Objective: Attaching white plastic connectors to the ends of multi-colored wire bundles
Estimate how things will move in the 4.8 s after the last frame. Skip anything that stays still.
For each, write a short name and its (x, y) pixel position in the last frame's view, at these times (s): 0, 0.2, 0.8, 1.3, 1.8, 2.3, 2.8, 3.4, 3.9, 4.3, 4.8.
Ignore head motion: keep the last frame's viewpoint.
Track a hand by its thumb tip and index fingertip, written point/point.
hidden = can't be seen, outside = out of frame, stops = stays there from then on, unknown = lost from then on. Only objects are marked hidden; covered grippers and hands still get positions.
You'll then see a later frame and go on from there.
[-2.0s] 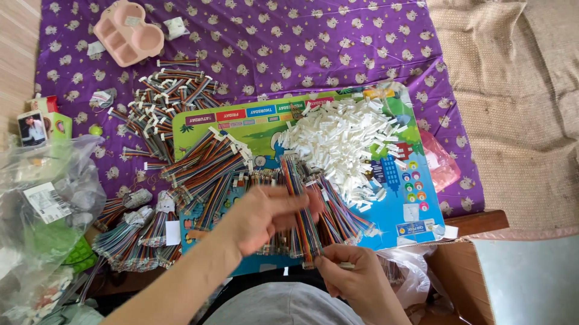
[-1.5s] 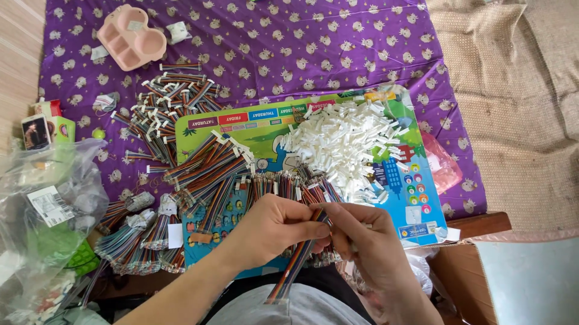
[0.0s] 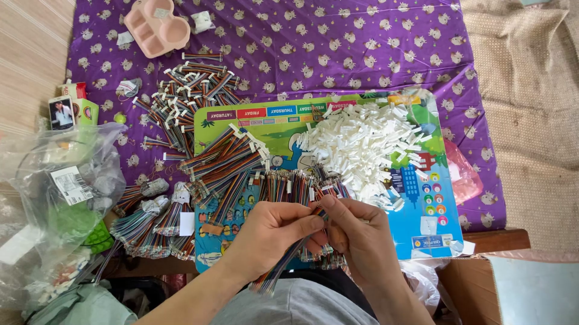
multi-colored wire bundle: (289, 255) (290, 242) (277, 270) (275, 269) (261, 267) (258, 264) (256, 266) (256, 268) (258, 264) (263, 260) (268, 255)
white plastic connector: hidden hidden (335, 236) (325, 249) (324, 253) (320, 261) (318, 261) (316, 257) (317, 255) (316, 254) (317, 248)
handful of white plastic connectors: hidden (344, 235) (348, 263) (353, 271) (358, 274) (360, 276) (348, 260) stops
left hand: (323, 222)/(331, 230) (317, 216)/(325, 221) (318, 258)/(320, 267) (315, 262)/(318, 270) (305, 272)/(300, 279) (304, 271)/(299, 278) (303, 274)/(294, 278) (306, 272)/(297, 278) (309, 269)/(298, 278) (306, 262)/(288, 278) (313, 254)/(298, 272)
right hand: (327, 198)/(315, 213) (339, 202)/(325, 194) (324, 244)/(314, 228) (321, 251)/(320, 241) (326, 254)/(321, 252) (325, 266)/(317, 253) (320, 264)/(316, 256) (314, 258)/(314, 253) (316, 257)/(315, 257) (313, 257)/(313, 256) (314, 254)/(315, 249)

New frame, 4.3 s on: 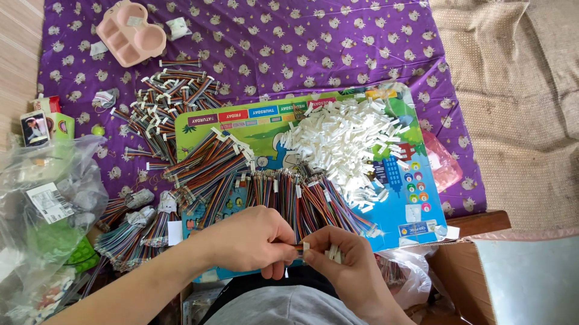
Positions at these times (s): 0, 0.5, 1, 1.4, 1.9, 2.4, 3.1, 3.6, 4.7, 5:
multi-colored wire bundle: (253, 258) (258, 253) (213, 167) hidden hidden hidden hidden hidden hidden hidden
multi-colored wire bundle: hidden hidden hidden (357, 194) (334, 178) (309, 191) (304, 245) (310, 276) (304, 291) (301, 293)
white plastic connector: (306, 248) (307, 242) (251, 154) hidden hidden hidden hidden hidden hidden hidden
handful of white plastic connectors: (335, 255) (334, 251) hidden hidden hidden hidden hidden (359, 227) (356, 236) (353, 233)
left hand: (296, 256)/(279, 273) (302, 248)/(288, 267) (249, 166)/(250, 149) (330, 233)/(333, 242) (340, 220)/(322, 222) (322, 196)/(331, 201) (336, 219)/(331, 235) (342, 258)/(338, 267) (342, 282)/(334, 292) (338, 287)/(330, 296)
right hand: (303, 251)/(303, 250) (304, 248)/(305, 244) (366, 229)/(371, 218) (384, 216)/(398, 229) (329, 235)/(329, 247) (320, 242)/(327, 260) (337, 207)/(331, 205) (336, 226)/(325, 231) (335, 245)/(327, 246) (324, 244)/(324, 246)

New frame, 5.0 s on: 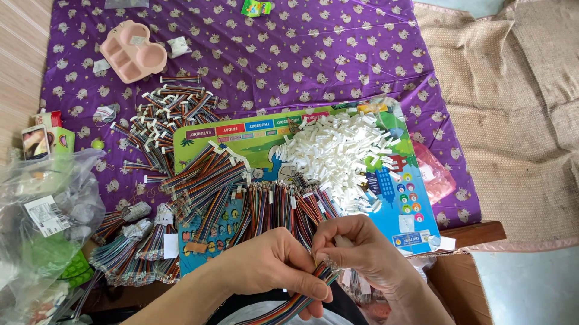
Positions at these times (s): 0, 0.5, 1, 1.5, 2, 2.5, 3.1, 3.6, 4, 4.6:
multi-colored wire bundle: (291, 302) (283, 298) (280, 282) (281, 281) (282, 279) (279, 288) (279, 278) (279, 287) (281, 287) (285, 267)
left hand: (327, 295)/(319, 305) (323, 284)/(315, 297) (320, 265)/(313, 278) (321, 263)/(311, 278) (315, 256)/(322, 263) (311, 261)/(310, 274) (311, 251)/(315, 257) (311, 258)/(313, 265) (318, 262)/(307, 276) (318, 249)/(319, 258)
right hand: (314, 254)/(315, 255) (321, 243)/(322, 256) (326, 236)/(320, 242) (316, 226)/(334, 255) (321, 227)/(329, 253) (325, 226)/(293, 236) (326, 230)/(313, 250) (329, 225)/(333, 264) (315, 229)/(297, 236) (317, 228)/(304, 228)

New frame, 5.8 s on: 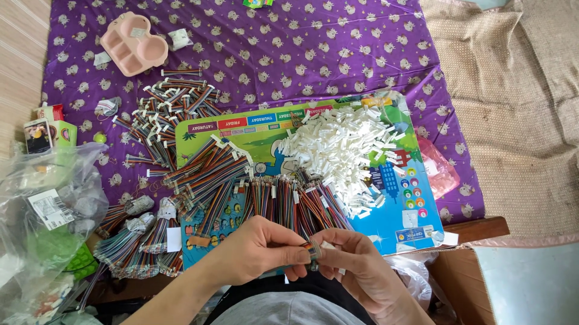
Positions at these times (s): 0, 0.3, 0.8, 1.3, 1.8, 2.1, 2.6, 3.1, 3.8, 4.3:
multi-colored wire bundle: (267, 260) (268, 263) (266, 267) (262, 264) (259, 262) (258, 260) (257, 263) (260, 263) (262, 276) (261, 283)
white plastic connector: (327, 246) (309, 239) (321, 252) (319, 255) (314, 253) (313, 250) (311, 253) (310, 246) (315, 254) (316, 257)
handful of white plastic connectors: (340, 266) (337, 268) (346, 269) (348, 271) (342, 256) (343, 254) (340, 260) (337, 256) (343, 273) (344, 276)
left hand: (310, 255)/(312, 266) (314, 264)/(318, 271) (309, 262)/(310, 270) (307, 263)/(303, 273) (303, 262)/(295, 273) (308, 260)/(299, 270) (302, 259)/(294, 276) (302, 254)/(281, 265) (302, 244)/(298, 254) (301, 249)/(296, 258)

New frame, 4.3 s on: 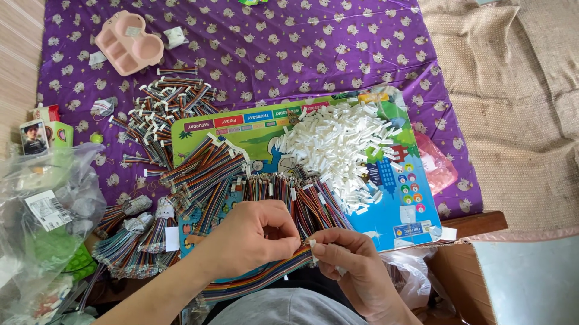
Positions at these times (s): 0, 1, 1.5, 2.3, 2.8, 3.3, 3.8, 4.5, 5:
multi-colored wire bundle: (260, 276) (208, 176) hidden hidden hidden hidden hidden hidden hidden
multi-colored wire bundle: hidden hidden (333, 211) (305, 199) (304, 241) (297, 248) (297, 255) (287, 246) (280, 243)
white plastic connector: (314, 250) (244, 162) hidden hidden hidden hidden hidden hidden hidden
left hand: (299, 242)/(294, 251) (231, 177)/(233, 177) (310, 219)/(310, 231) (319, 215)/(323, 217) (334, 216)/(333, 225) (326, 224)/(329, 234) (325, 230)/(329, 238) (314, 224)/(322, 227) (302, 219)/(310, 222)
right hand: (314, 248)/(308, 243) (351, 219)/(348, 224) (343, 234)/(354, 242) (307, 250)/(327, 273) (331, 195)/(323, 211) (324, 203)/(310, 210) (328, 206)/(319, 218) (326, 213)/(330, 236) (327, 218)/(310, 219)

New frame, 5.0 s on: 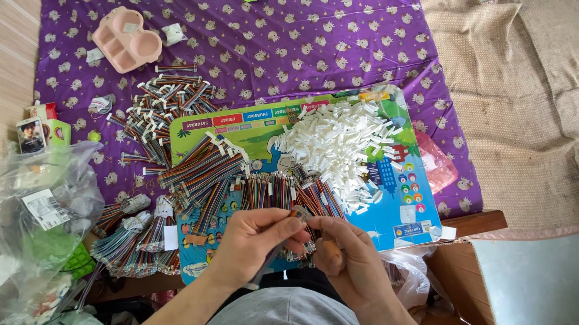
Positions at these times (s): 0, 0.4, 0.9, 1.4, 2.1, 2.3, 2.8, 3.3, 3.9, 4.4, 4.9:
multi-colored wire bundle: (276, 248) (268, 259) (267, 277) (268, 282) (256, 280) (255, 281) (253, 281) (246, 280) (248, 272) (246, 268) (254, 266)
white plastic connector: hidden hidden hidden (313, 239) (315, 263) (316, 267) (316, 271) (309, 267) (306, 262) (306, 258) (305, 250)
handful of white plastic connectors: hidden (332, 247) (328, 251) (326, 265) (344, 280) (346, 284) (345, 286) (338, 267) (337, 263) (337, 264) (333, 261)
left hand: (299, 224)/(307, 227) (302, 235)/(304, 248) (307, 268)/(307, 278) (301, 267)/(308, 272) (302, 278)/(298, 287) (303, 278)/(297, 290) (302, 283)/(295, 291) (298, 277)/(296, 285) (294, 275)/(288, 284) (298, 271)/(290, 285) (300, 261)/(285, 274)
right hand: (325, 222)/(307, 223) (327, 221)/(319, 217) (322, 231)/(323, 229) (308, 244)/(309, 236) (317, 264)/(304, 254) (318, 270)/(303, 256) (317, 275)/(304, 263) (310, 273)/(299, 259) (307, 265)/(304, 262) (304, 262)/(303, 262) (303, 254)/(301, 253)

